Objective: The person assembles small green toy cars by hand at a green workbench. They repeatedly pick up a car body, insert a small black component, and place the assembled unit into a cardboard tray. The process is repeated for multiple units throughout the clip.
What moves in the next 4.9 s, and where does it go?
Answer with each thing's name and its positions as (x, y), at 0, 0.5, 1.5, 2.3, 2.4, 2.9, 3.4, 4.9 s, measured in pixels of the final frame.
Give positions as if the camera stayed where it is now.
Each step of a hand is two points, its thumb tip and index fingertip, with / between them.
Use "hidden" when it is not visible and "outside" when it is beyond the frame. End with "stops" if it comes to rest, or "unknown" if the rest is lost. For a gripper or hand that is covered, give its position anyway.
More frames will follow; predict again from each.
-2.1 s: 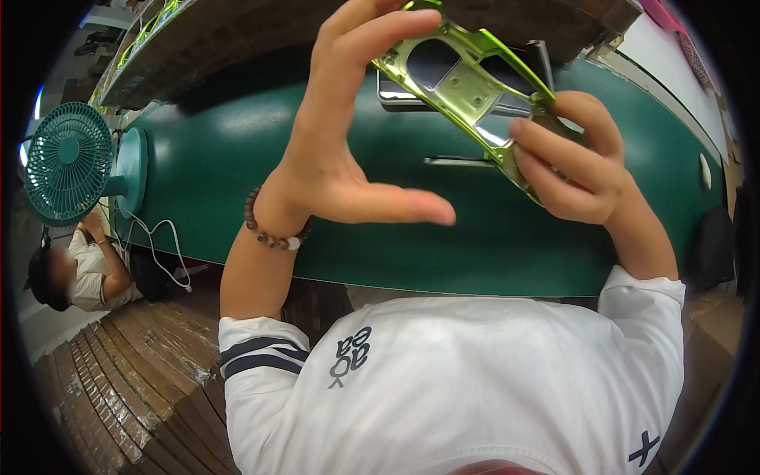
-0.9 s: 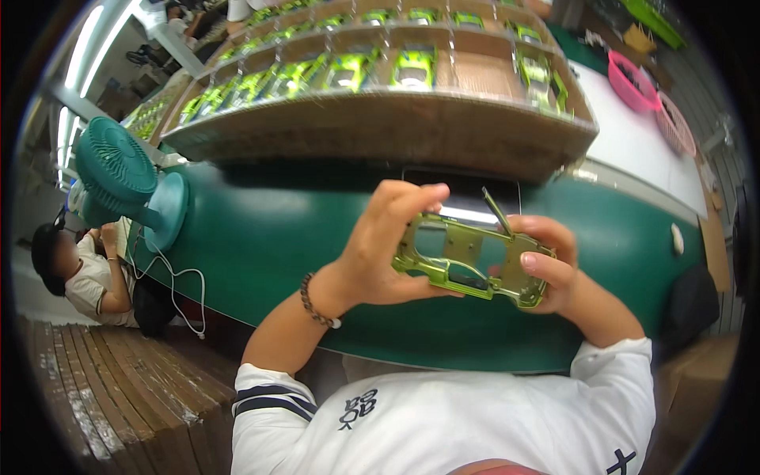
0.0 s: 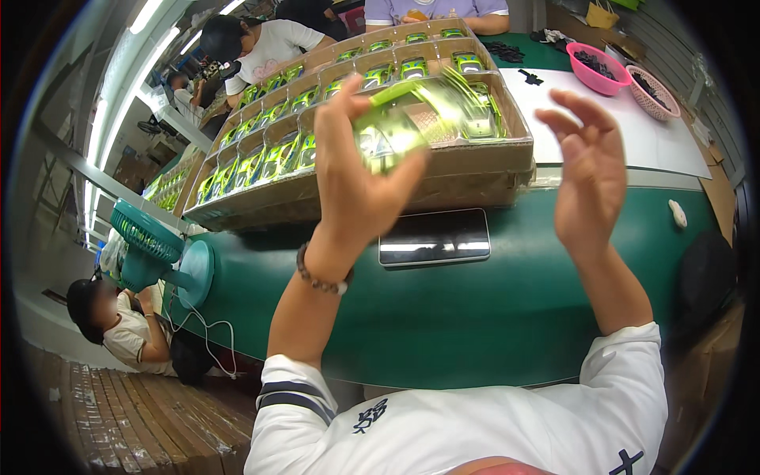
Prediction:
green toy car body: (404, 119) (427, 123) stops
green toy car body: (468, 62) (468, 62) (462, 59) (429, 284) (417, 284) (396, 272) (435, 272) (407, 278)
small black plastic component: hidden hidden hidden hidden hidden (531, 81) (554, 108) (410, 282)
left hand: (416, 149)/(360, 80) (465, 160)/(413, 107) (424, 253)/(408, 209) (416, 256)/(453, 235) (390, 244)/(440, 238) (367, 237)/(415, 233) (403, 252)/(447, 245) (425, 315)/(368, 259)
right hand: (564, 142)/(570, 93) (587, 124)/(579, 96) (467, 65)/(467, 53) (450, 288)/(452, 271) (497, 183)/(501, 190) (546, 92)/(539, 84) (554, 110)/(549, 105) (426, 278)/(418, 270)

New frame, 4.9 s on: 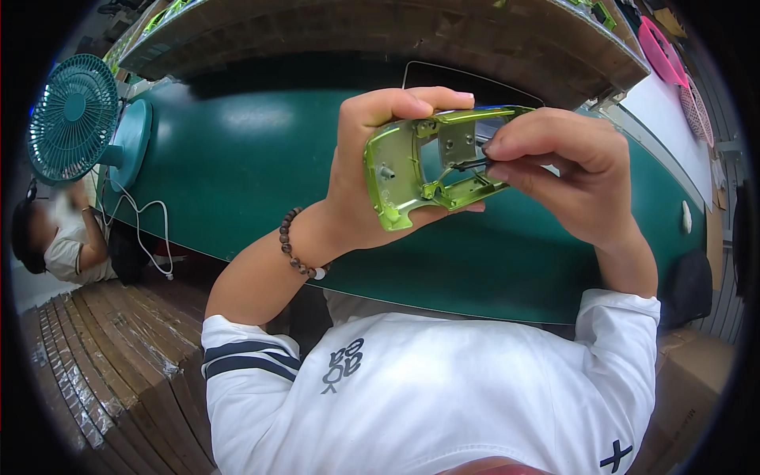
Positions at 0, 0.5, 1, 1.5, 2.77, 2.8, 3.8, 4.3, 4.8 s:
green toy car body: (451, 154) (447, 164) (449, 169) (452, 169) (462, 118) (462, 117) (472, 135) (472, 133) (460, 129)
small black plastic component: (474, 163) (462, 195) (460, 198) (456, 204) (461, 144) (461, 145) (451, 165) (458, 160) (453, 158)
left hand: (471, 215)/(431, 104) (466, 208)/(444, 136) (467, 217)/(445, 140) (467, 217)/(436, 141) (439, 157)/(436, 137) (438, 157)/(435, 137) (442, 165)/(447, 124) (446, 167)/(450, 118) (443, 170)/(417, 94)
right hand: (498, 164)/(495, 148) (497, 197)/(486, 179) (498, 201)/(483, 180) (489, 194)/(479, 191) (489, 154)/(482, 130) (492, 153)/(484, 129) (480, 176)/(466, 152) (492, 177)/(478, 147) (495, 180)/(479, 151)

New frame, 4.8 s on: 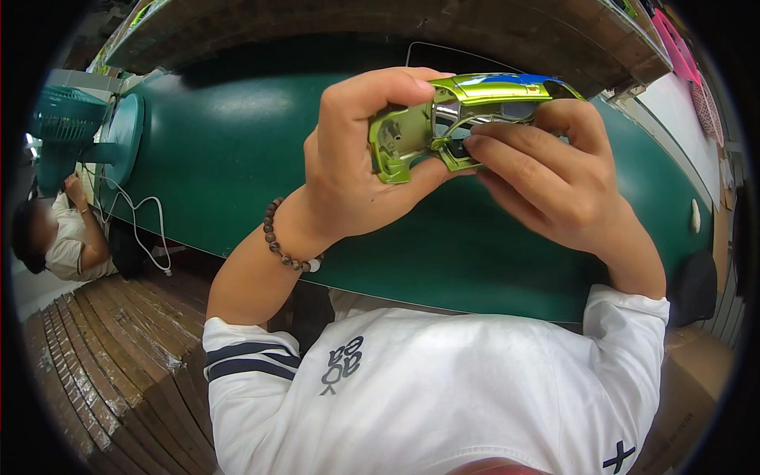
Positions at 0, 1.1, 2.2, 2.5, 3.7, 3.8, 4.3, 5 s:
green toy car body: (469, 116) (479, 137) (472, 184) (472, 207) (461, 255) (461, 255) (477, 249) (463, 247)
left hand: (450, 162)/(421, 78) (460, 173)/(457, 159) (454, 231)/(453, 99) (455, 248)/(467, 112) (432, 292)/(472, 171) (431, 295)/(471, 168) (451, 289)/(483, 160) (480, 256)/(439, 197)
right hand: (506, 173)/(490, 142) (474, 174)/(488, 172) (527, 132)/(484, 131) (493, 199)/(472, 161) (499, 219)/(487, 197) (494, 218)/(481, 191) (478, 209)/(477, 185) (452, 196)/(465, 187)

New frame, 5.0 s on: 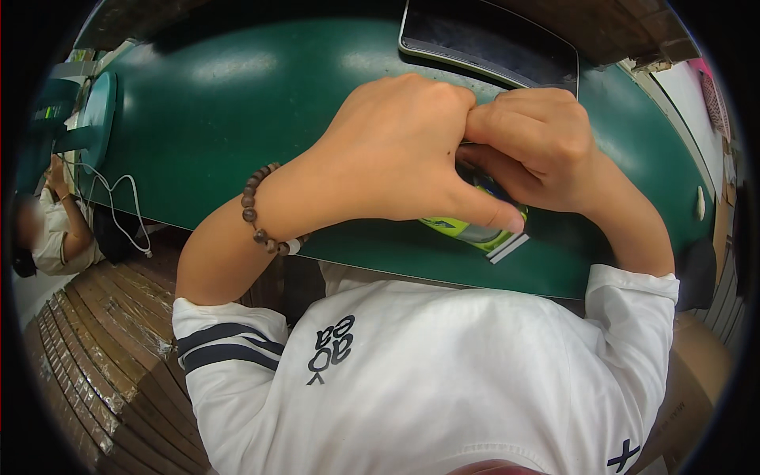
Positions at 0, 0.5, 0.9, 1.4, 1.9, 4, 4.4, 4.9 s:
green toy car body: (473, 214) (495, 195) (496, 200) (475, 197) (481, 218) (473, 207) (468, 258) (496, 117)
left hand: (492, 225)/(444, 155) (496, 152)/(496, 88) (484, 108)/(499, 64) (478, 117)/(490, 94) (484, 135)/(492, 110) (478, 67)/(478, 66) (502, 100)/(500, 92) (443, 188)/(436, 53)
right hand: (461, 154)/(478, 144) (495, 134)/(481, 105) (502, 108)/(507, 75) (507, 129)/(521, 102) (515, 143)/(526, 119) (496, 155)/(502, 121) (494, 195)/(514, 179) (514, 184)/(487, 79)

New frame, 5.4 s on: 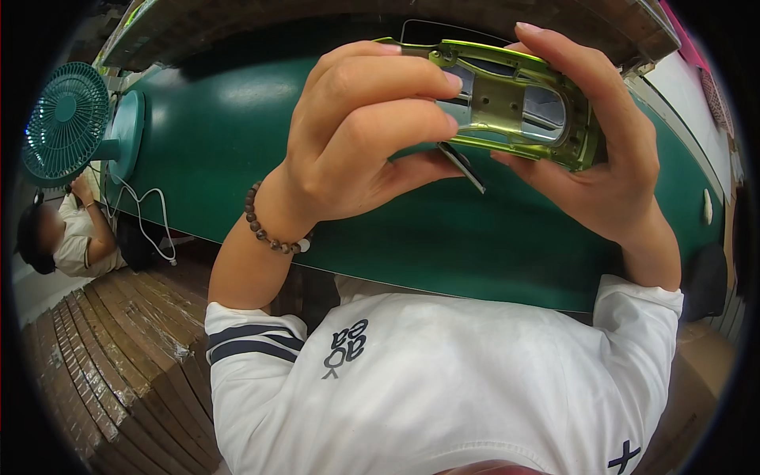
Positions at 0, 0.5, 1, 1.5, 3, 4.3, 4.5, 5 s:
green toy car body: (489, 104) (449, 65) (459, 69) (466, 84) (486, 72) (479, 57) (477, 50) (497, 59)
left hand: (457, 167)/(453, 113) (432, 125)/(414, 106) (439, 131)/(422, 144) (442, 141)/(434, 151) (466, 133)/(468, 94) (455, 101)/(458, 79) (464, 111)/(458, 77) (484, 140)/(471, 73)
right hand: (511, 141)/(521, 29) (520, 135)/(524, 99) (482, 140)/(486, 108) (495, 145)/(490, 132) (486, 136)/(485, 94) (472, 110)/(471, 82) (472, 106)/(473, 82) (460, 109)/(477, 83)

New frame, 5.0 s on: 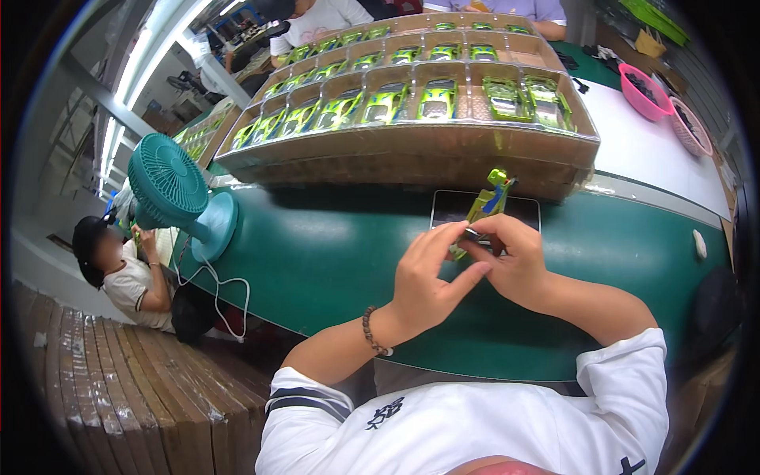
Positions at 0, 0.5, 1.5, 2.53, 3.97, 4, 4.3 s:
green toy car body: (482, 211) (491, 201) (486, 241) (472, 229) (451, 205) (451, 205) (444, 217)
left hand: (480, 264)/(467, 224) (473, 278)/(468, 217) (471, 279)/(476, 254) (452, 242)/(470, 231) (416, 172)/(455, 203) (415, 172)/(454, 203) (391, 172)/(418, 220)
right hand: (465, 247)/(472, 229) (474, 248)/(471, 231) (475, 217)/(488, 165) (459, 263)/(460, 219) (446, 204)/(441, 165) (446, 203)/(439, 165) (451, 190)/(435, 173)

